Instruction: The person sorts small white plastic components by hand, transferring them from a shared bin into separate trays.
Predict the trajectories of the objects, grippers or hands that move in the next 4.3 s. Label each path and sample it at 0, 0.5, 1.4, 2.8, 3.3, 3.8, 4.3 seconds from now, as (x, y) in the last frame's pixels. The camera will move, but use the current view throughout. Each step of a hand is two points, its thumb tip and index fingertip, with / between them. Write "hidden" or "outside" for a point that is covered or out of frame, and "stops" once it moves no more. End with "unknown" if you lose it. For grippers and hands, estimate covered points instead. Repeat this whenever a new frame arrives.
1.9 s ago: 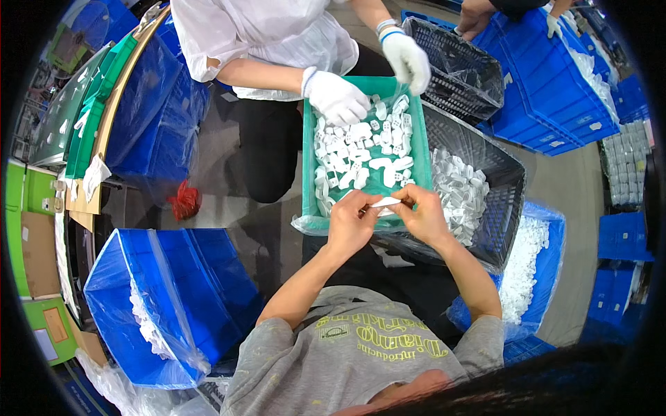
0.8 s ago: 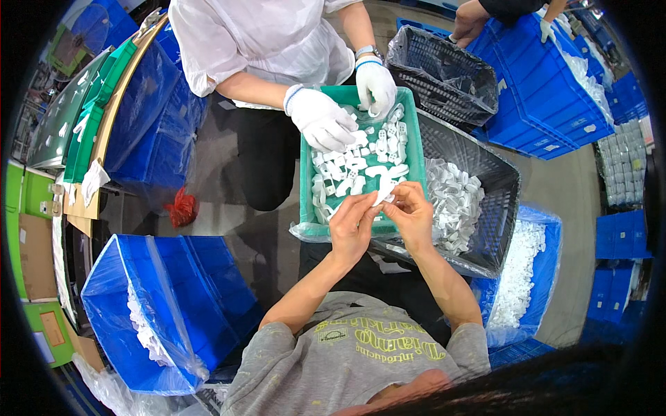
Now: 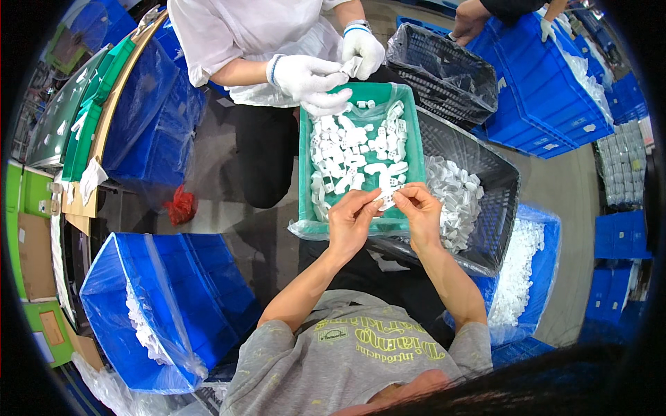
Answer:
small white plastic insert: (392, 194) (394, 198) (391, 204) (420, 198) (411, 198) (409, 198) (407, 194)
right hand: (394, 198)/(395, 196) (389, 204)/(390, 196) (396, 210)/(398, 201) (425, 200)/(426, 193) (415, 201)/(414, 192) stops

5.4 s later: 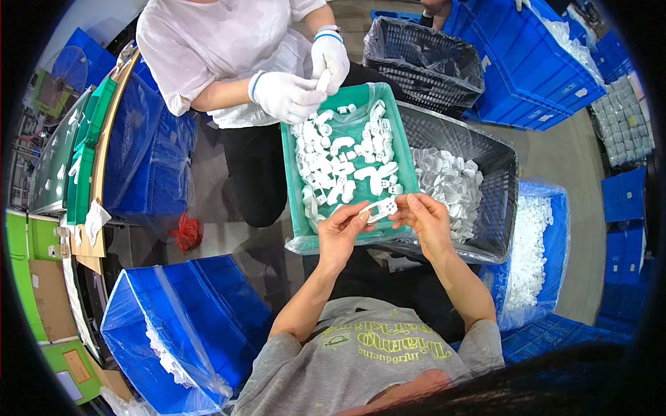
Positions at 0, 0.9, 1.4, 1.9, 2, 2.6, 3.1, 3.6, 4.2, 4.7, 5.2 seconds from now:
white plastic slotted housing: (377, 210) (375, 213) (376, 214) (378, 215) (377, 213) (378, 212) (378, 211) (379, 217) (450, 194) hidden hidden
small white plastic insert: (391, 206) (388, 207) (389, 208) (388, 210) (394, 205) (386, 211) (383, 209) (387, 214) (456, 192) hidden hidden
white plastic slotted housing: (376, 184) (376, 184) (376, 184) (376, 184) (376, 184) (376, 184) (376, 184) (376, 184) (376, 184) (375, 181) (377, 207)
left hand: (365, 214)/(367, 203) (364, 215)/(366, 207) (366, 217)/(367, 208) (367, 217)/(368, 208) (368, 216)/(369, 207) (371, 217)/(372, 205) (370, 217)/(372, 204) (369, 223)/(373, 213) (369, 213)/(369, 197) (346, 213)/(347, 206) (360, 211)/(361, 199)
right hand: (411, 197)/(396, 201) (395, 211)/(391, 200) (402, 210)/(392, 200) (397, 215)/(394, 200) (400, 210)/(400, 197) (392, 212)/(390, 203) (384, 210)/(387, 208) (385, 218)/(387, 207) (455, 200)/(457, 192) (382, 191)/(387, 183) (391, 203)/(389, 197)

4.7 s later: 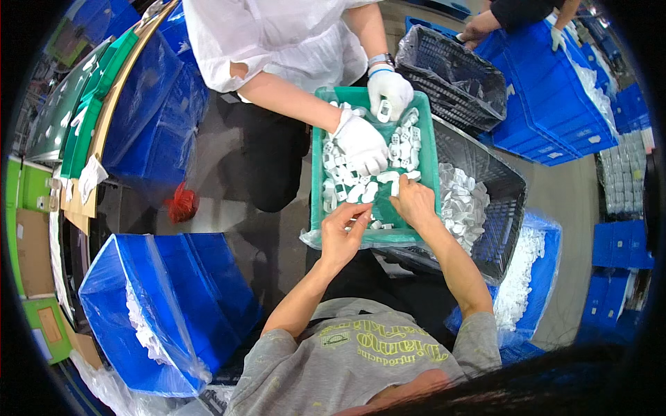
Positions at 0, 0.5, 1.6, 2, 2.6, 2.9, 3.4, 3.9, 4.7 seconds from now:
white plastic slotted housing: (395, 186) (401, 214) (374, 209) (380, 213) (399, 224) (401, 225) (400, 224) (402, 217) (405, 218)
small white plastic insert: hidden hidden (404, 176) (400, 211) (411, 222) (405, 221) (403, 219) (404, 211) (406, 214)
left hand: (366, 214)/(369, 207) (382, 215)/(384, 203) (363, 209)/(365, 203) (369, 212)/(370, 205) (387, 222)/(389, 214) (388, 225)/(390, 216) (391, 226)/(393, 215) (391, 223)/(393, 213) (393, 221)/(395, 210)
right hand: (398, 197)/(405, 190) (413, 211)/(412, 206) (405, 189)/(406, 185) (403, 220)/(407, 211) (417, 230)/(417, 217) (413, 227)/(413, 218) (410, 220)/(410, 217) (407, 215)/(409, 211) (406, 216)/(408, 214)

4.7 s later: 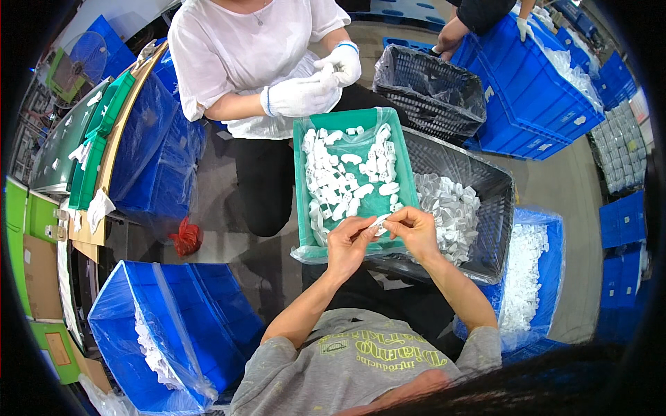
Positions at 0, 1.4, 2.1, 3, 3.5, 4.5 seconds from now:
small white plastic insert: hidden (392, 219) (377, 222) (393, 234) (399, 223) (396, 223)
white plastic slotted housing: hidden (360, 192) (360, 192) (365, 192) (367, 192) (387, 224)
left hand: (373, 229)/(375, 219) (367, 228)/(368, 219) (372, 225)/(380, 223) (367, 196)/(363, 187) (365, 202)/(365, 198) (380, 226)/(383, 215)
right hand: (386, 224)/(387, 221) (420, 219)/(416, 211) (382, 231)/(376, 212) (398, 238)/(397, 229) (403, 228)/(402, 220) (405, 227)/(406, 221)

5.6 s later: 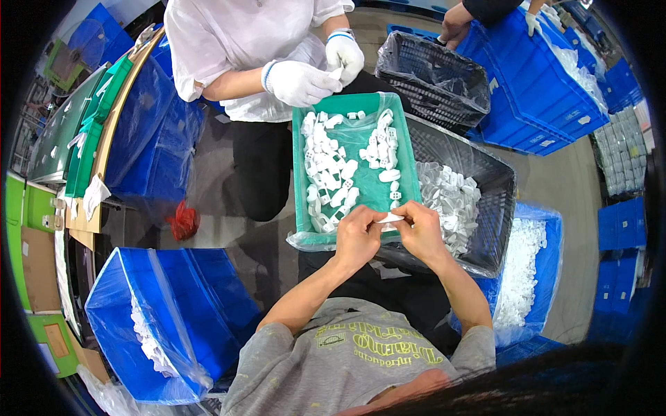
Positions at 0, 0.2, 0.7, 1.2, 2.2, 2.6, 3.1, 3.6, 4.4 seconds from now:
white plastic slotted housing: (389, 176) (389, 176) (389, 176) (394, 167) (366, 215) (354, 216) (354, 212) (367, 210) (369, 209)
left hand: (377, 222)/(382, 215) (377, 216)/(382, 211) (362, 206)/(362, 196) (359, 209)/(362, 202) (367, 212)/(364, 197) (348, 215)/(354, 203) (349, 211)/(353, 201) (362, 211)/(365, 201) (365, 208)/(368, 199)
right hand: (395, 219)/(397, 212) (397, 216)/(399, 211) (436, 207)/(435, 198) (400, 177)/(400, 174) (373, 213)/(372, 208) (400, 201)/(398, 198) (393, 206)/(385, 199) (403, 211)/(395, 199) (396, 211)/(391, 196)

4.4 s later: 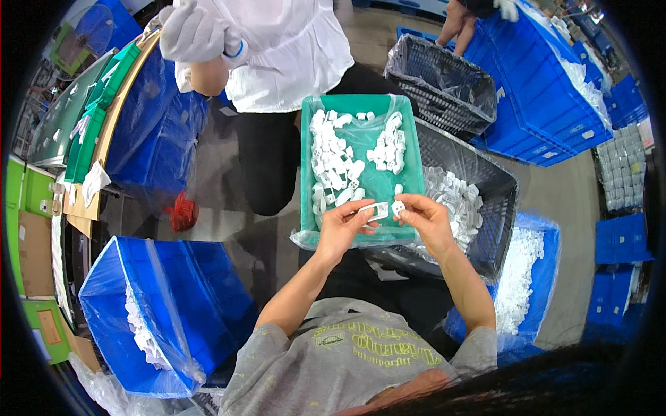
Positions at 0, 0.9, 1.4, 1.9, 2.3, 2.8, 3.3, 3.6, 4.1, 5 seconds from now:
white plastic slotted housing: (375, 211) (382, 221) (379, 227) (413, 241) (434, 260) (418, 242) (405, 233) (402, 234) (401, 240) hidden
small white plastic insert: (399, 208) (402, 217) (402, 227) (447, 264) (455, 266) (429, 247) (410, 235) (406, 234) (407, 236) hidden
left hand: (371, 210)/(373, 202) (374, 219)/(376, 208) (368, 226)/(370, 215) (403, 238)/(405, 225) (424, 255)/(426, 244) (407, 241)/(410, 230) (398, 230)/(404, 221) (394, 232)/(399, 221) (390, 243)/(396, 232) (353, 212)/(353, 201)
right hand: (401, 215)/(397, 200) (403, 229)/(403, 204) (399, 238)/(402, 218) (455, 268)/(452, 258) (461, 271)/(460, 265) (435, 252)/(433, 243) (417, 237)/(419, 233) (411, 234)/(413, 233) (406, 242)/(410, 230) (466, 220)/(469, 211)

